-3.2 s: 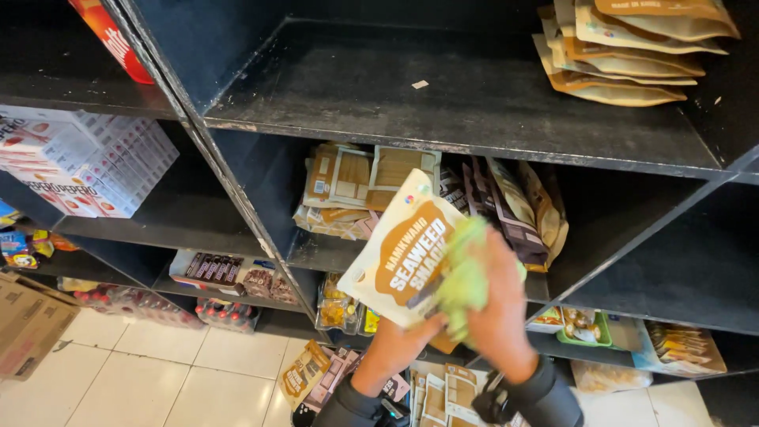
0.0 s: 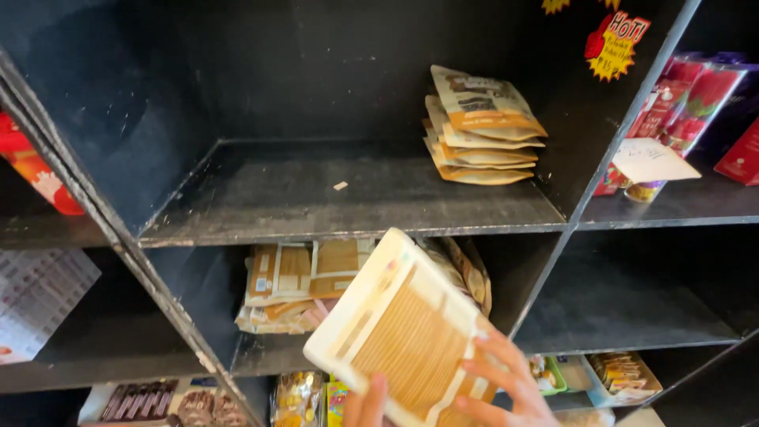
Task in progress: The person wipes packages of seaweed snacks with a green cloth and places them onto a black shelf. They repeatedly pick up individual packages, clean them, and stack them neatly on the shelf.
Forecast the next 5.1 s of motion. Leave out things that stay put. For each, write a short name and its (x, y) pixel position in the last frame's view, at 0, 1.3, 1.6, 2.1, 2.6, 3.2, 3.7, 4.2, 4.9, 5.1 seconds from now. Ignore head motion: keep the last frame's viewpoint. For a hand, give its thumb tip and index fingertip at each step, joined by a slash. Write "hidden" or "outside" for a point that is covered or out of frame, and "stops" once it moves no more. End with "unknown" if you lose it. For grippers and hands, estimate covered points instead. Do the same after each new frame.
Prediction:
green striped cloth: hidden (413, 341) (413, 341) (413, 341) (413, 341) (413, 341) (413, 341) (415, 366) (432, 350) (392, 349)
tan seaweed snack package: (403, 332) (524, 24) (502, 56) (518, 60) (513, 58) (483, 73) stops
tan seaweed snack package: (342, 267) (342, 267) (342, 267) (342, 267) (342, 267) (342, 267) (342, 267) (341, 297) (303, 296) (374, 309)
left hand: (382, 372)/(388, 338) (451, 63)/(443, 29) (445, 68)/(424, 13) (488, 119)/(465, 67) (489, 136)/(483, 89) (495, 125)/(484, 90) (330, 374)/(318, 362) (342, 307)/(341, 280) (325, 287)/(327, 270) (351, 361)/(355, 310)
right hand: (463, 412)/(461, 397) (529, 236)/(551, 214) (526, 244)/(523, 228) (522, 243)/(518, 228) (520, 245)/(515, 231) (528, 243)/(526, 226) (447, 365)/(446, 349) (410, 391)/(404, 362) (430, 359)/(433, 335) (390, 365)/(401, 330)

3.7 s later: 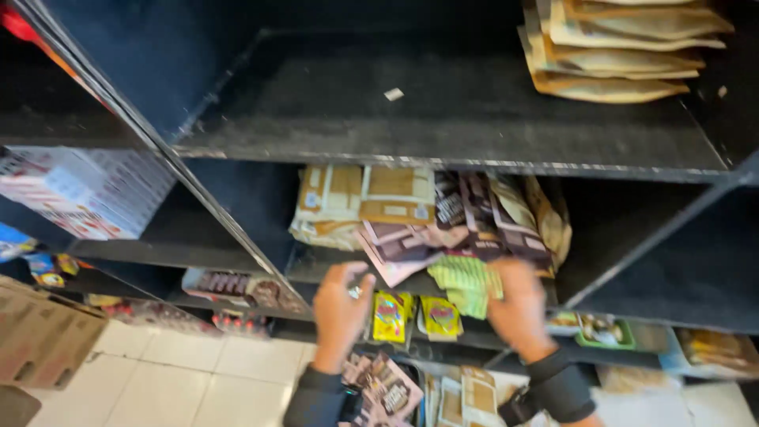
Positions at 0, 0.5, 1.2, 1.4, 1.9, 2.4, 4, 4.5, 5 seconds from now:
green striped cloth: (465, 282) (463, 284) (482, 273) (439, 266) (420, 287) (527, 262) (456, 252) (459, 271) hidden
tan seaweed snack package: (397, 196) (397, 209) (359, 204) (424, 225) (457, 254) (421, 279) hidden hidden (471, 292)
left hand: (375, 279)/(365, 267) (397, 218)/(399, 192) (381, 198)/(385, 181) (397, 271)/(405, 224) (409, 312)/(405, 280) (374, 283)/(359, 255) unknown
right hand: (495, 289)/(496, 274) (454, 305)/(453, 279) (478, 281)/(485, 258) (435, 280)/(450, 250) (418, 302)/(419, 280) (490, 281)/(508, 249) (456, 269)/(457, 253) (456, 291)/(448, 261) (508, 302)/(516, 273)

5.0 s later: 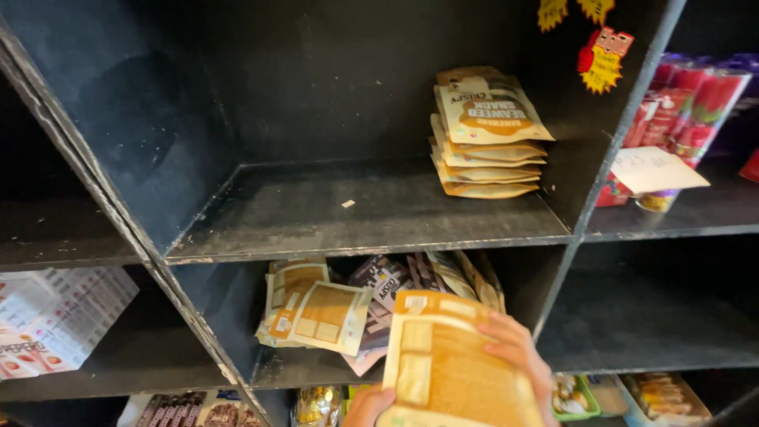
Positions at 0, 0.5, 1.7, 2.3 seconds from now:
tan seaweed snack package: (457, 365) (530, 221) (475, 93) (478, 94)
right hand: (489, 370)/(490, 341) (532, 278)/(541, 260) (538, 244)/(532, 233) (544, 238)/(537, 227)

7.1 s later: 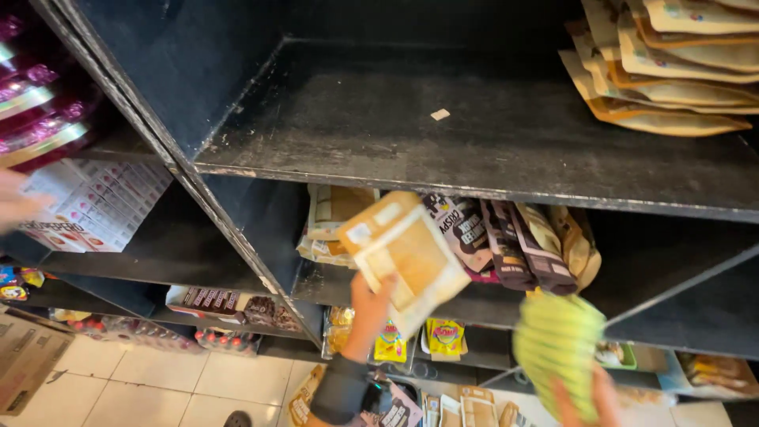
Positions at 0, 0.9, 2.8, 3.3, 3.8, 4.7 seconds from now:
green striped cloth: hidden (531, 307) (511, 339) (555, 341) (611, 356) (659, 364)
tan seaweed snack package: (403, 261) (469, 315) hidden hidden (508, 323) (615, 275)
left hand: (392, 276)/(391, 269) (457, 351)/(465, 334) unknown

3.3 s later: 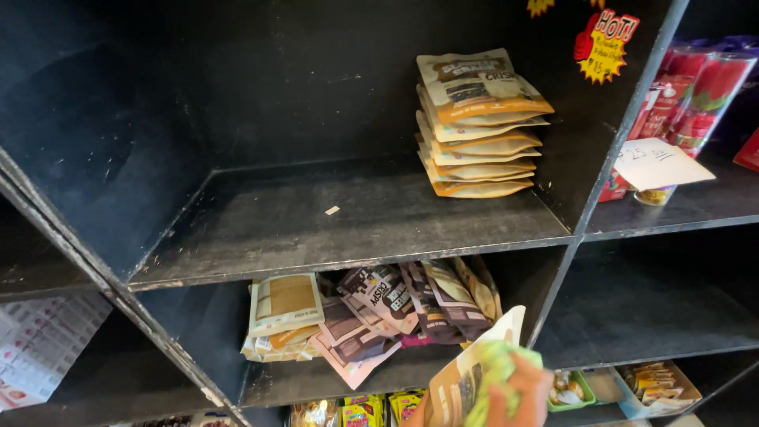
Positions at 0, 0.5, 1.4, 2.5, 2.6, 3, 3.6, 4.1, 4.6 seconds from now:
green striped cloth: (498, 374) (553, 382) (580, 377) (538, 285) (543, 281) (548, 283) stops
tan seaweed snack package: hidden (466, 370) (521, 306) (456, 70) (459, 75) (486, 87) (489, 88) (484, 71) (487, 70)
right hand: (500, 375)/(510, 376) (534, 361)/(548, 339) (575, 346)/(602, 348) (523, 266)/(554, 264) (524, 264)/(555, 263) (531, 266)/(564, 262) (534, 262)/(565, 259) stops

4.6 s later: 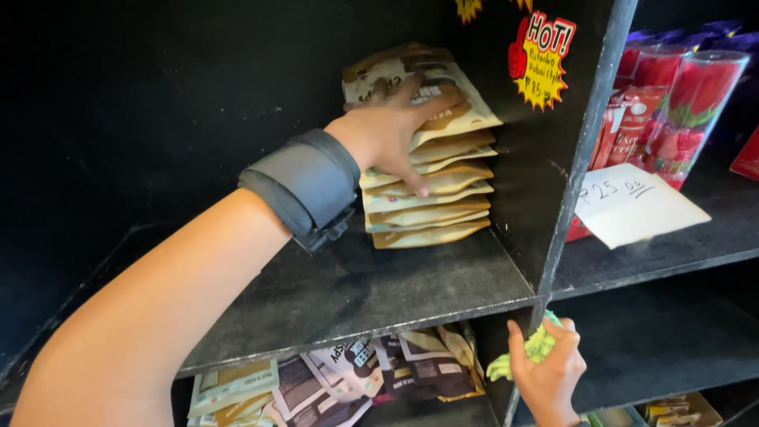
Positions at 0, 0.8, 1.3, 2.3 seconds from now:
tan seaweed snack package: (417, 100) (424, 102) (427, 102) (433, 97)
left hand: (415, 201)/(455, 97) (416, 195)/(460, 97) (419, 192)/(463, 99) (432, 141)/(435, 84)

